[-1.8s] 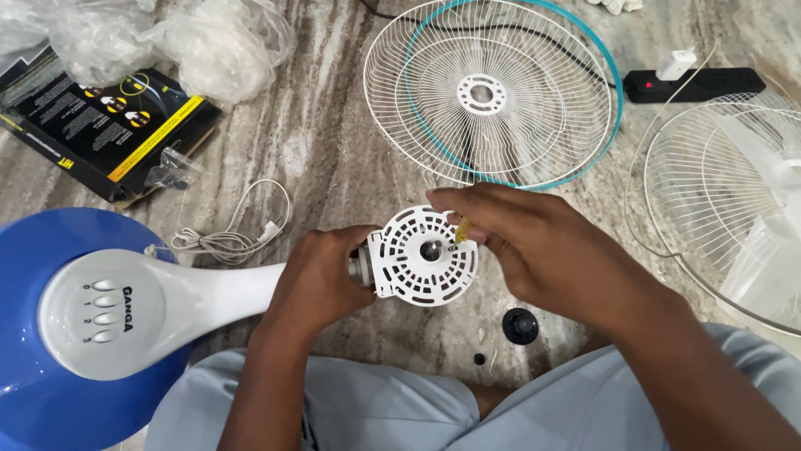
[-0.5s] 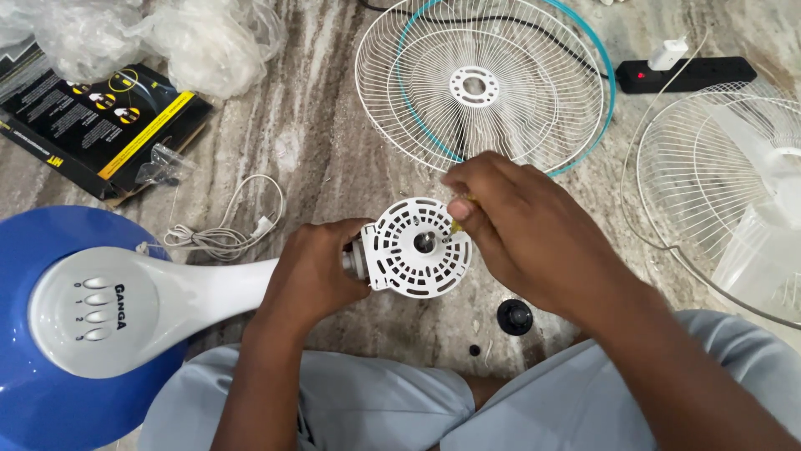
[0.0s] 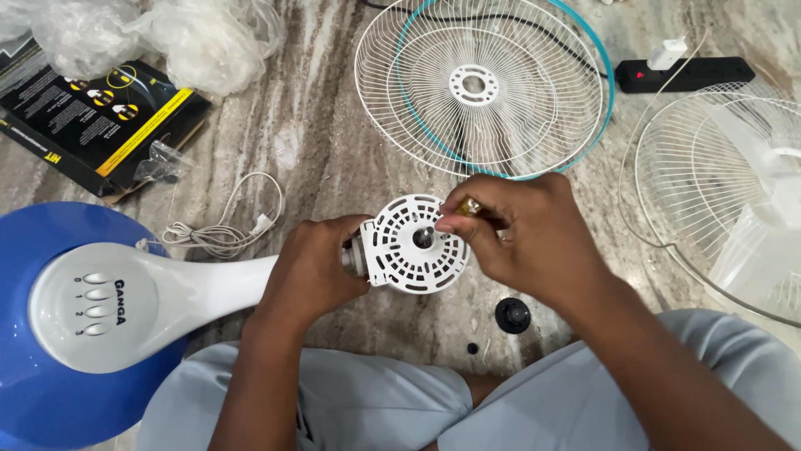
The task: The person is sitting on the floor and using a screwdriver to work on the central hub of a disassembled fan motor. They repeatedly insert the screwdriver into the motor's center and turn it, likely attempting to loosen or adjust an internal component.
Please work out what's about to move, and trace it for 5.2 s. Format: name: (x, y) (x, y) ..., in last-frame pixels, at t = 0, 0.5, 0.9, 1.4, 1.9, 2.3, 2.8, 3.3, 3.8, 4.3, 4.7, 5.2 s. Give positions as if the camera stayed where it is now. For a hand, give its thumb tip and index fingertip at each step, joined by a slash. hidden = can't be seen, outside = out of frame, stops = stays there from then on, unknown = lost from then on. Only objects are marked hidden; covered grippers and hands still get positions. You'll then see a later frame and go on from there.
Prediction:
yellow-handled screwdriver: (467, 209) (467, 193) (469, 207) (470, 209) (467, 208) (467, 198) (464, 214) (467, 202) (504, 183) (524, 164) (506, 235) (508, 213)
left hand: (372, 279)/(376, 225) (368, 279)/(377, 223) (370, 280)/(378, 224) (369, 280)/(377, 219) (368, 282)/(375, 222) (371, 278)/(378, 223) (368, 280)/(379, 223) (369, 280)/(378, 221) (370, 282)/(377, 209) (405, 299)/(374, 195) (402, 303)/(370, 203) (397, 292)/(375, 206)
right hand: (440, 220)/(448, 216) (434, 206)/(448, 166) (479, 199)/(446, 170) (483, 196)/(461, 188) (457, 194)/(469, 182) (438, 209)/(456, 189) (477, 220)/(450, 206) (445, 210)/(474, 203) (482, 167)/(502, 174) (495, 166)/(502, 182) (513, 270)/(508, 263) (500, 231)/(510, 215)

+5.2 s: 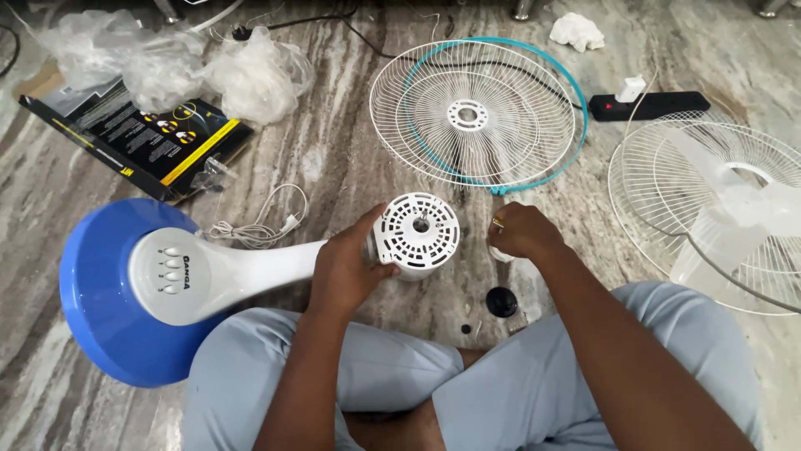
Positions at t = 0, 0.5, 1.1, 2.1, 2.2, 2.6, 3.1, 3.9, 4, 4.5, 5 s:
white table fan body with blue base: (245, 271) (246, 270) (249, 267) (259, 259) (258, 262) (255, 257) (252, 260) (246, 265) (245, 263) (248, 259) (250, 257)
yellow-handled screwdriver: (497, 223) (484, 217) (491, 210) (431, 212) (428, 211) (428, 215) (437, 199) (467, 240) (459, 248) (455, 246) (452, 249)
left hand: (400, 275)/(383, 204) (403, 275)/(390, 206) (393, 279)/(380, 205) (391, 266)/(386, 229) (388, 272)/(386, 235) (390, 269)/(385, 229) (390, 267)/(385, 228) (396, 282)/(384, 218) (394, 282)/(386, 218) (407, 286)/(386, 205) (404, 283)/(389, 204)
right hand: (490, 238)/(499, 226) (468, 233)/(467, 222) (466, 227)/(456, 210) (434, 220)/(418, 204) (432, 217)/(412, 197) (428, 225)/(421, 214) (442, 211)/(432, 204) (436, 258)/(434, 247) stops

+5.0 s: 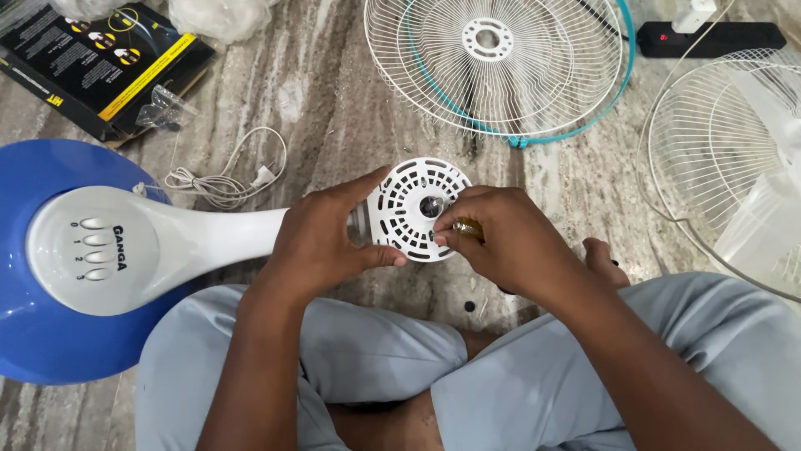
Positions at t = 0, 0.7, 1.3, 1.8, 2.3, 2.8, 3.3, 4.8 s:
yellow-handled screwdriver: (467, 229) (449, 245) (459, 235) (466, 235) (482, 182) (473, 195) (474, 191) (448, 214)
left hand: (404, 273)/(388, 167) (405, 272)/(388, 169) (408, 269)/(390, 164) (420, 239)/(388, 175) (426, 240)/(386, 176) stops
right hand: (443, 242)/(440, 231) (464, 239)/(431, 234) (454, 247)/(437, 230) (441, 244)/(441, 226) (490, 182)/(490, 153) (480, 197)/(475, 168) (478, 195)/(479, 166) (476, 203)/(442, 175)

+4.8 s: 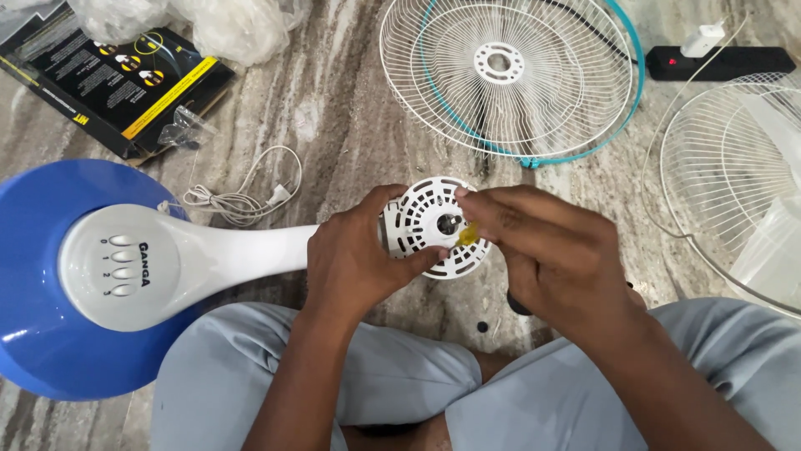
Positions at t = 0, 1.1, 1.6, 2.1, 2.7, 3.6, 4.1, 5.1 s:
yellow-handled screwdriver: (469, 233) (484, 224) (494, 215) (491, 218) (489, 218) (484, 224) (486, 223) hidden
right hand: (497, 222)/(465, 195) (489, 202)/(502, 176) (494, 201)/(509, 168) (490, 199)/(506, 171) (487, 210)/(502, 184) (470, 238)/(485, 202) (470, 239)/(491, 202) (491, 213)/(479, 201)

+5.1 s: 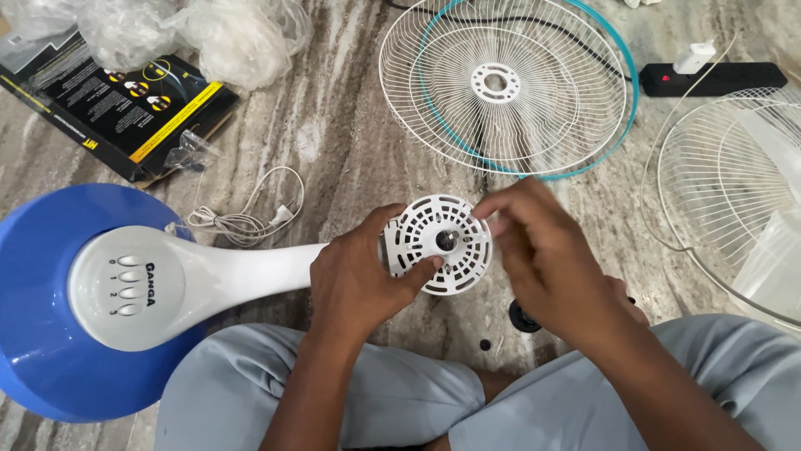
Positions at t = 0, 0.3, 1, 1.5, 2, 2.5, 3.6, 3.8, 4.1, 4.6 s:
right hand: (486, 234)/(475, 223) (456, 278)/(457, 270) (449, 279)/(453, 268) (462, 281)/(453, 263) (469, 277)/(462, 268) (452, 278)/(453, 270) (454, 275)/(453, 264) (455, 277)/(452, 264) (459, 277)/(455, 268) (473, 278)/(455, 269)

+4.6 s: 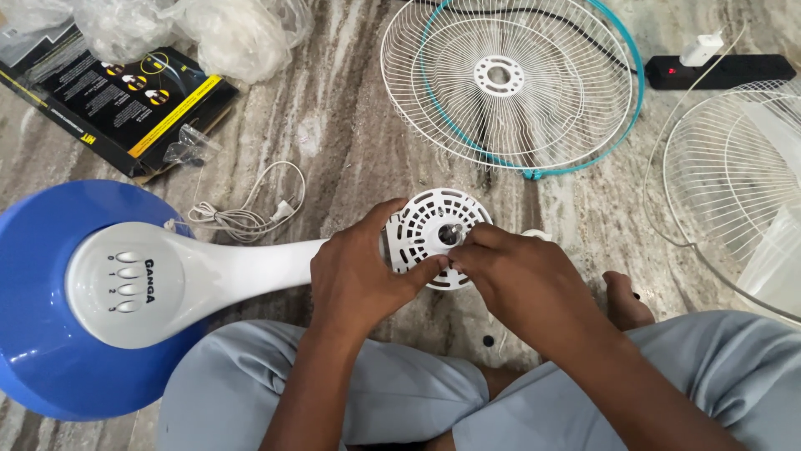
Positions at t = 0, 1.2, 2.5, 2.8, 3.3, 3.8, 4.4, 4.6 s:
yellow-handled screwdriver: hidden (496, 227) (472, 250) (477, 248) (475, 249) (484, 245) stops
right hand: (475, 274)/(456, 265) (483, 238)/(497, 207) (469, 257)/(464, 226) (479, 249)/(477, 225) (509, 244)/(479, 226) (512, 238)/(492, 215) (495, 254)/(481, 232) (472, 264)/(489, 231)

